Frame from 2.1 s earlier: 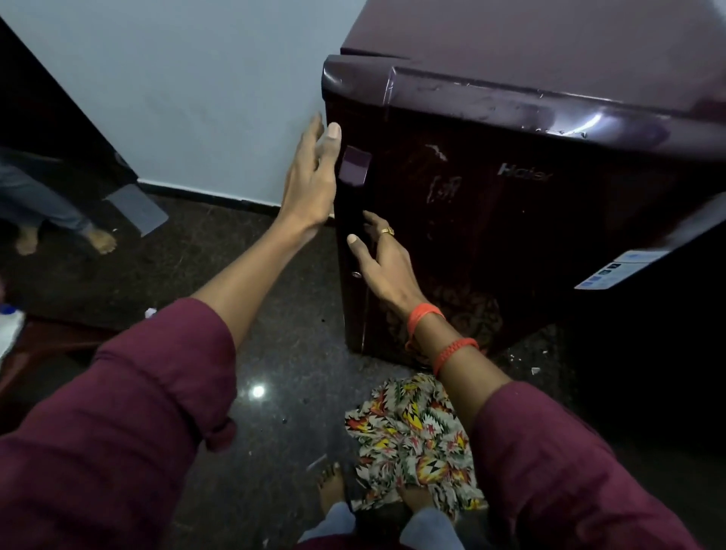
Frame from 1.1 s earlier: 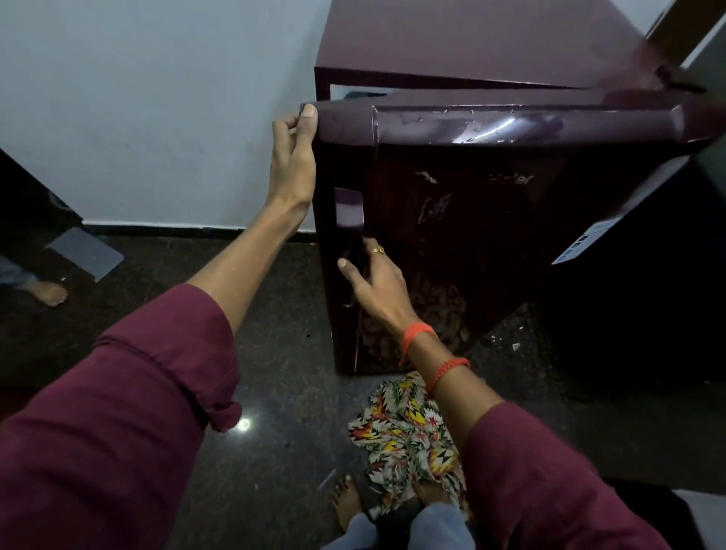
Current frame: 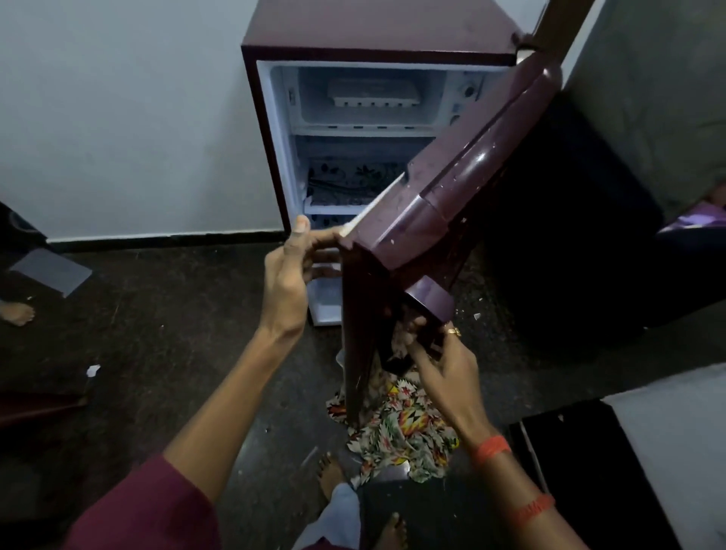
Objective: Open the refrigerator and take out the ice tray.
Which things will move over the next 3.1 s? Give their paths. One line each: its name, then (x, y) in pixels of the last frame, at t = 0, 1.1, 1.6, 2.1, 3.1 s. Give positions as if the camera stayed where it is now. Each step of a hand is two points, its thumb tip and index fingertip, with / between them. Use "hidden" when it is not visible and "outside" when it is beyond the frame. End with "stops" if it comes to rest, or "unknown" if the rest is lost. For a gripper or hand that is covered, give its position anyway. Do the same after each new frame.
maroon refrigerator door: (431, 232) (531, 279) (555, 277) (566, 274) (489, 264)
left hand: (297, 222)/(344, 234) (634, 352)/(639, 336) outside outside (436, 249)/(443, 249)
right hand: (408, 338)/(415, 329) (632, 385)/(639, 369) (718, 396)/(694, 377) outside (497, 326)/(497, 321)

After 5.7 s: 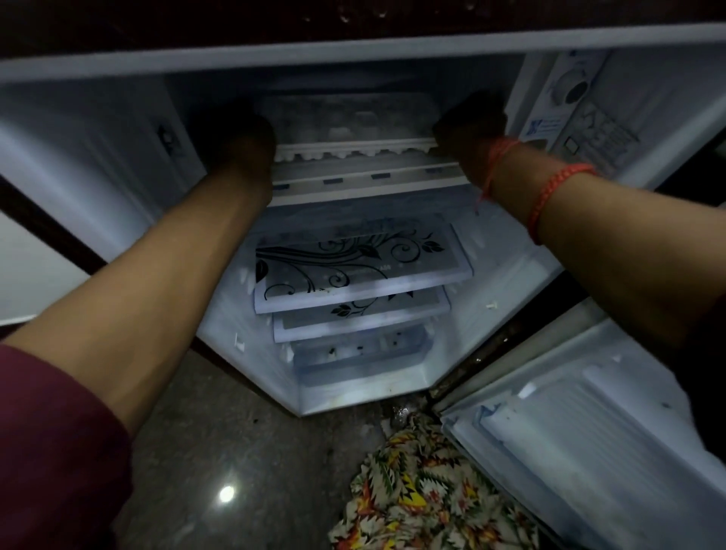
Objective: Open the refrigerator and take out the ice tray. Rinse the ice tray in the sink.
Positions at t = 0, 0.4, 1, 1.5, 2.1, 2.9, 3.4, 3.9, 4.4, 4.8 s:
white plastic ice tray: hidden (367, 142) (392, 245) (362, 449) outside hidden hidden hidden hidden hidden

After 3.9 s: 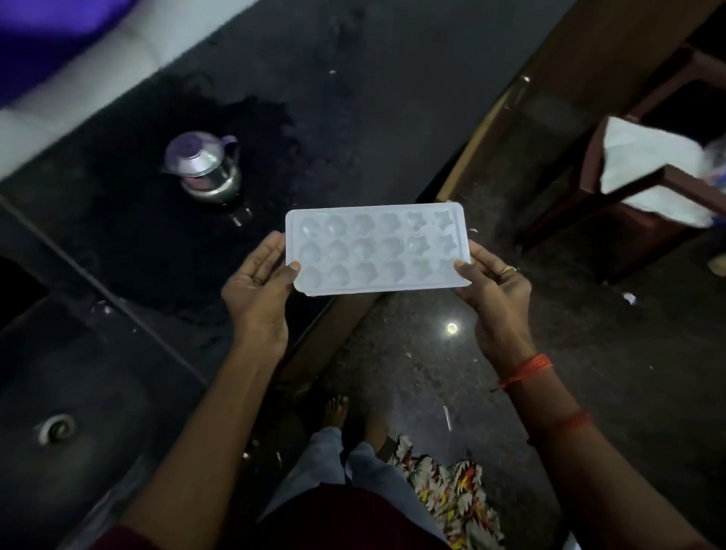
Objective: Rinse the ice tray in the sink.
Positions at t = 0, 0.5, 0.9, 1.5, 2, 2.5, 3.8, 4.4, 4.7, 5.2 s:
white plastic ice tray: (378, 248) (192, 282) (38, 358) outside outside outside outside outside outside outside
left hand: (299, 267)/(279, 241) (109, 341)/(78, 325) outside outside outside outside outside outside outside outside
right hand: (457, 268)/(461, 250) (278, 263)/(280, 242) (133, 314)/(137, 289) (25, 394)/(36, 371) (15, 396)/(29, 381) outside/(4, 394) outside outside outside outside

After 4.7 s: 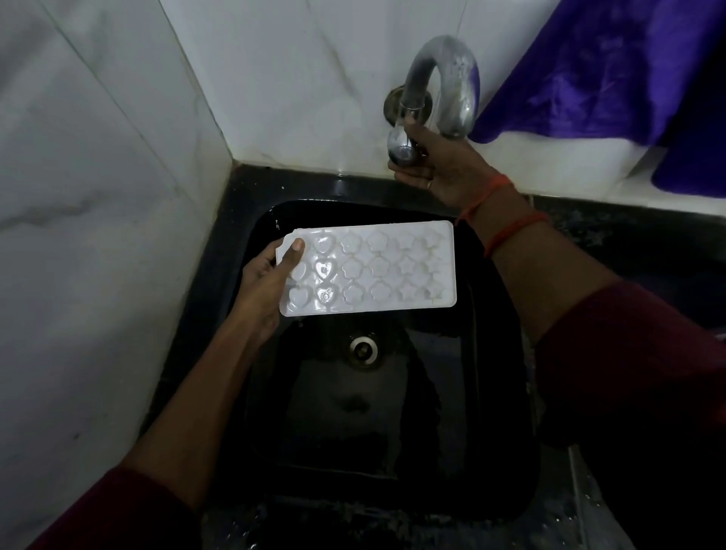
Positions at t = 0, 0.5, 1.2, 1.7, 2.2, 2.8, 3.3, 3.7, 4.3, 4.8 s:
white plastic ice tray: (368, 268) (372, 267) (374, 261) (374, 265) (386, 267) (404, 263) (424, 259) (425, 257) (411, 277) (404, 280)
left hand: (302, 242)/(308, 239) (308, 239)/(314, 241) (311, 233)/(317, 234) (310, 232)/(315, 235) (318, 240)/(322, 247) (344, 235)/(349, 237) (344, 229)/(363, 243) (341, 222)/(366, 240) (366, 226)/(365, 257) (330, 252)/(341, 247)
right hand: (403, 130)/(401, 145) (398, 125)/(421, 139) (403, 139)/(411, 147) (420, 196)/(421, 185) (337, 301)/(355, 252) (356, 284)/(371, 238) (400, 248)/(416, 210) (410, 239)/(418, 202) (461, 268)/(439, 280) (462, 288)/(455, 273)

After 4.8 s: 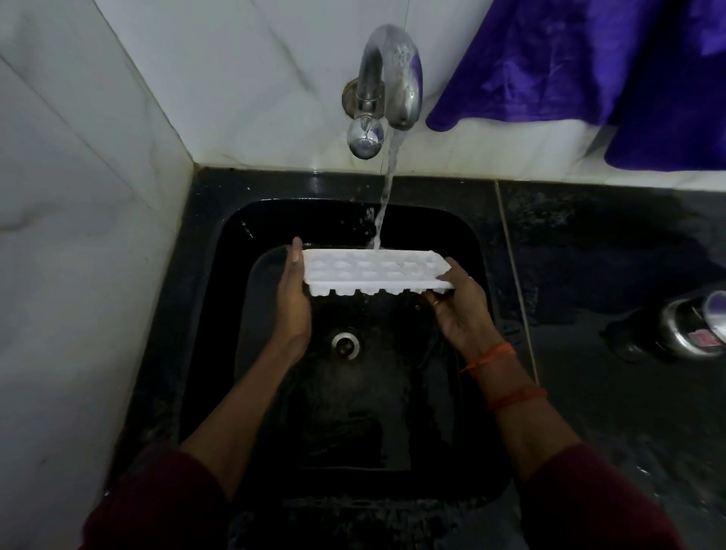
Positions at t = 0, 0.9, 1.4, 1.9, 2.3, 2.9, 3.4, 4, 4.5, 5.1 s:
white plastic ice tray: (377, 272) (397, 267) (406, 258) (378, 253) (345, 253) (337, 266) (394, 267) (403, 269) (351, 272) (347, 278)
left hand: (299, 250)/(311, 245) (320, 245)/(345, 251) (330, 236)/(351, 243) (299, 233)/(325, 238) (262, 236)/(289, 239) (256, 249)/(282, 251) (318, 244)/(338, 251) (329, 245)/(346, 252) (266, 256)/(288, 257) (263, 261)/(286, 263)
right hand: (434, 276)/(427, 262) (465, 268)/(462, 251) (476, 260)/(475, 240) (446, 251)/(447, 233) (413, 248)/(413, 230) (405, 262)/(405, 244) (463, 270)/(462, 250) (476, 268)/(471, 251) (401, 168)/(399, 174) (374, 130)/(359, 141)

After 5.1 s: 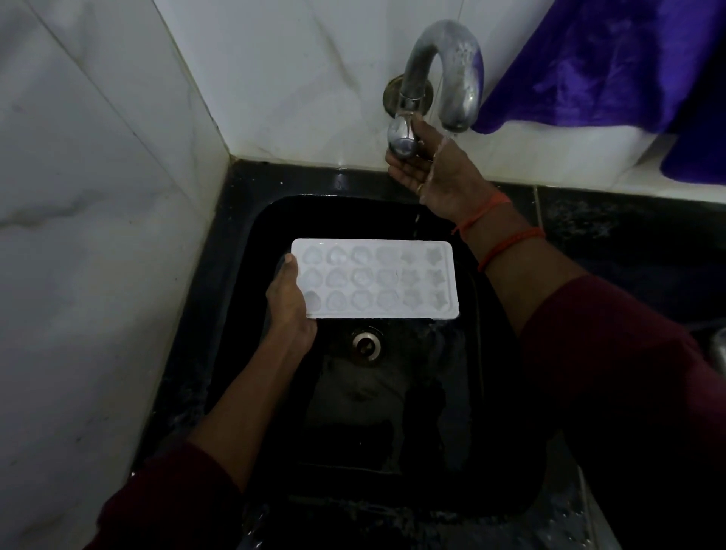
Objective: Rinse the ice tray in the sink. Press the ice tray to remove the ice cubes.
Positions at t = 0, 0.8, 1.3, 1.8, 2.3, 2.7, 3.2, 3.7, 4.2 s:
white plastic ice tray: (375, 279) (370, 286) (371, 314) stops
left hand: (293, 257)/(315, 260) (283, 265)/(309, 268) (277, 292)/(305, 293) (279, 296)/(305, 297) (274, 297)/(301, 296) stops
right hand: (415, 130)/(399, 140) (448, 261)/(442, 247) (437, 310)/(437, 289) (438, 313)/(441, 290) (436, 316)/(439, 295) (436, 311)/(442, 290) (441, 315)/(447, 295) (446, 316)/(447, 296) (442, 325)/(444, 288)

